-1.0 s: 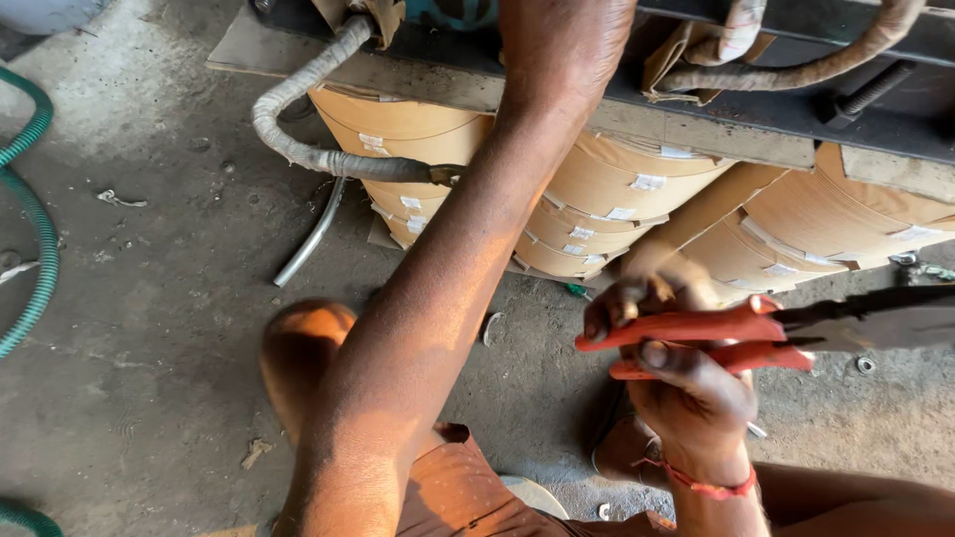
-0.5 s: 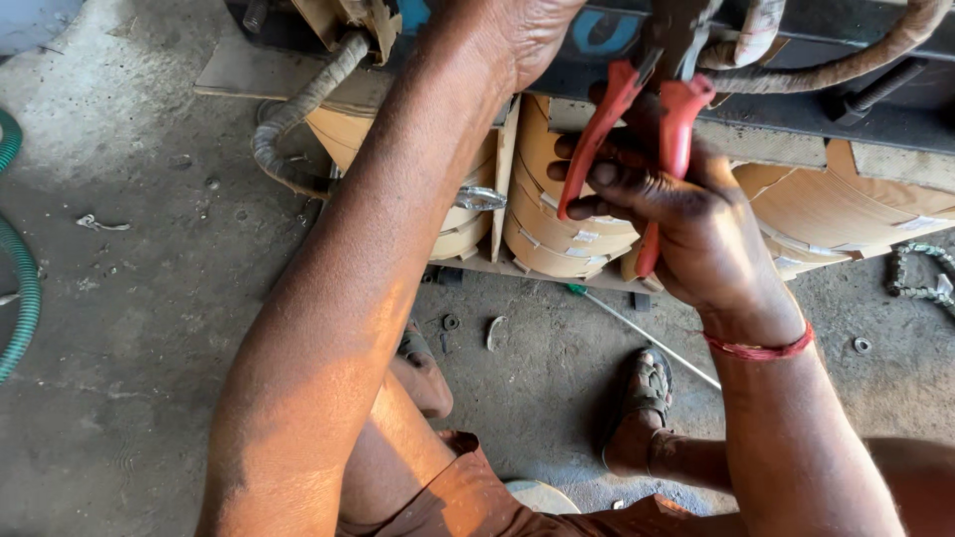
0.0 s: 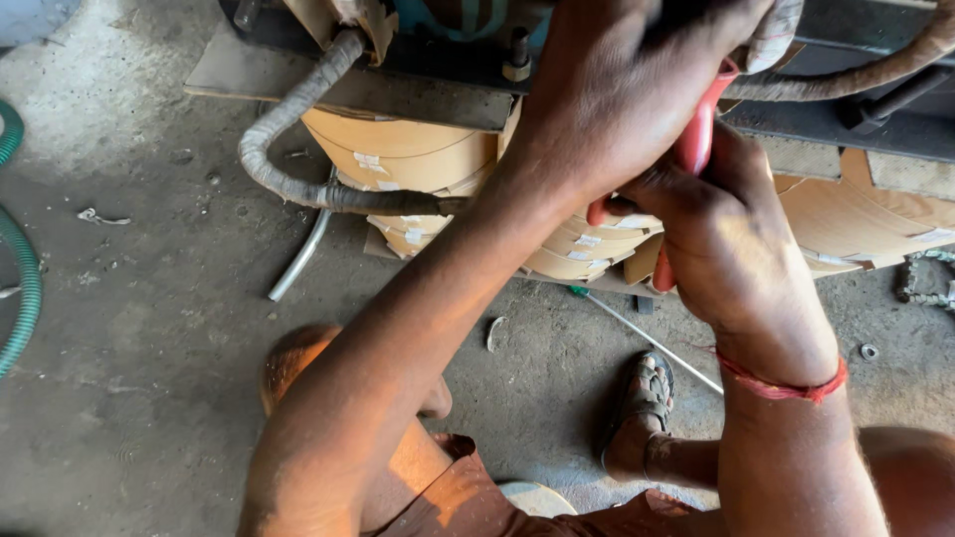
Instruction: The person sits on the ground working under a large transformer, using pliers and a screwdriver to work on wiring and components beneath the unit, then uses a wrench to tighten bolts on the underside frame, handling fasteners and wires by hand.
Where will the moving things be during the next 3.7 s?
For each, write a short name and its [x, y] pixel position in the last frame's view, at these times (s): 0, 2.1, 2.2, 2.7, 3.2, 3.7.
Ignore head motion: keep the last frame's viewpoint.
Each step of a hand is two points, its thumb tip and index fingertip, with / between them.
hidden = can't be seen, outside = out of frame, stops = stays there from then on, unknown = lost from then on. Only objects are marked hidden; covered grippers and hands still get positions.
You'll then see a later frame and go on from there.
red-handled pliers: [692, 131] [896, 342] [931, 148] [645, 347] [581, 393] [581, 393]
right hand: [627, 192]/[615, 194] [842, 272]/[927, 238] [861, 226]/[922, 189] [637, 317]/[637, 305] [625, 325]/[598, 305] outside

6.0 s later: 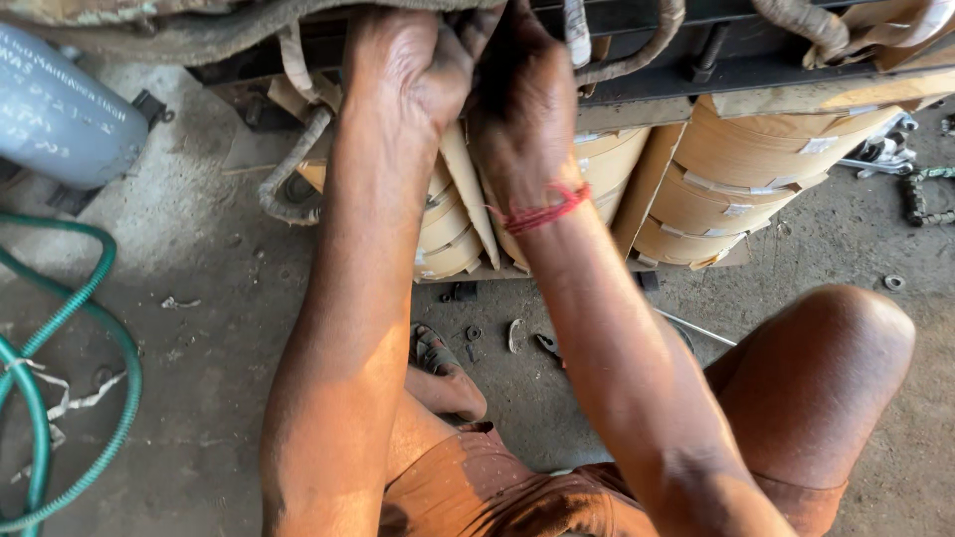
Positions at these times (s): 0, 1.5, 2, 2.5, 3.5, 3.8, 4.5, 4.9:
left hand: outside [502, 275]/[530, 269] [492, 252]/[516, 245] [488, 249]/[513, 241] [515, 250]/[538, 245] [515, 246]/[538, 238] [513, 258]/[535, 251] [462, 236]/[481, 213]

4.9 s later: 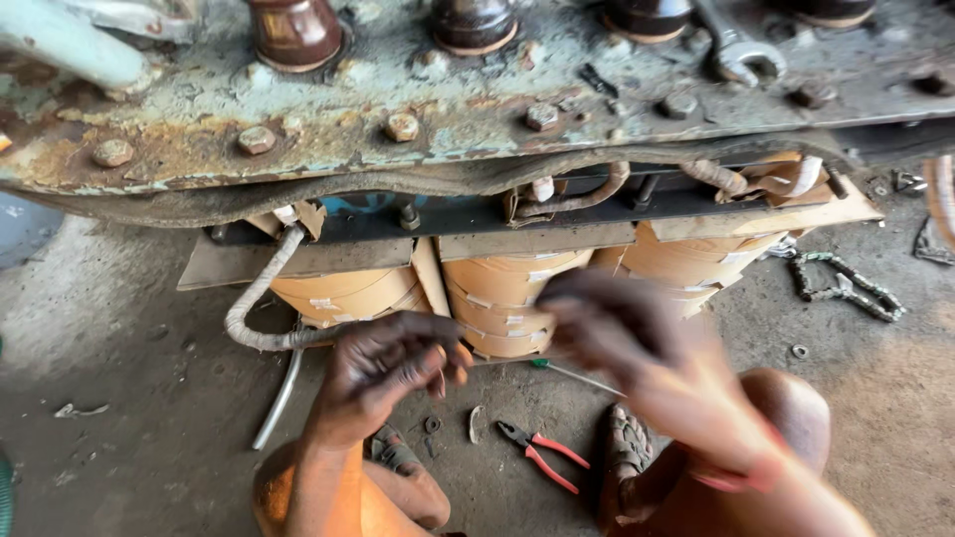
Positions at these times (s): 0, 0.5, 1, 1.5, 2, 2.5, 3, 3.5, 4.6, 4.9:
steel open-ended wrench: [722, 30] [634, 168] [552, 296] [433, 240] [554, 247] [481, 242] [583, 242] [436, 238] [522, 246] [552, 245]
left hand: [441, 352]/[459, 329] [443, 167]/[452, 165] [444, 167]/[501, 134] [446, 195]/[509, 152] [444, 200]/[505, 154] [432, 190]/[497, 156] [449, 202]/[521, 158] [437, 222]/[470, 199] [478, 219]/[488, 183] [454, 204]/[503, 178]
right hand: [578, 312]/[560, 302] [692, 164]/[697, 150] [548, 346]/[545, 323] [513, 211]/[499, 226] [554, 227]/[534, 237] [492, 227]/[475, 230] [565, 220]/[536, 238] [439, 207]/[421, 211] [533, 215]/[518, 227] [529, 225]/[519, 242]

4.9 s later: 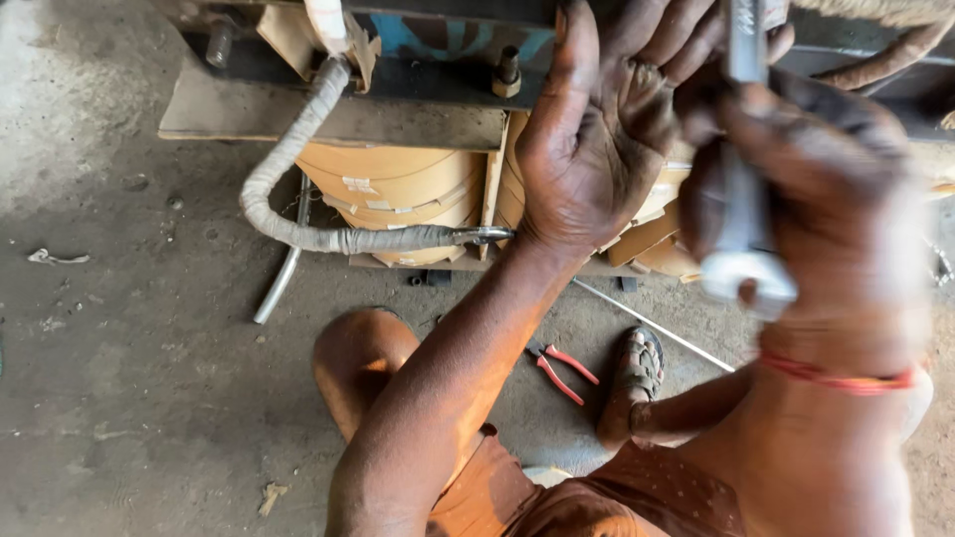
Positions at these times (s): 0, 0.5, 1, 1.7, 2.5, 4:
steel open-ended wrench: [743, 142] [827, 144] [833, 136] [825, 168] [732, 139] [595, 112]
left hand: [569, 54]/[652, 23] [541, 51]/[660, 5] [514, 25]/outside [533, 40]/outside [525, 53]/[644, 12] [485, 68]/[608, 12]
right hand: [730, 101]/[696, 129] [771, 75]/[711, 112] [816, 48]/[744, 67] [804, 72]/[741, 101] [755, 79]/[720, 98] [645, 18]/[602, 67]

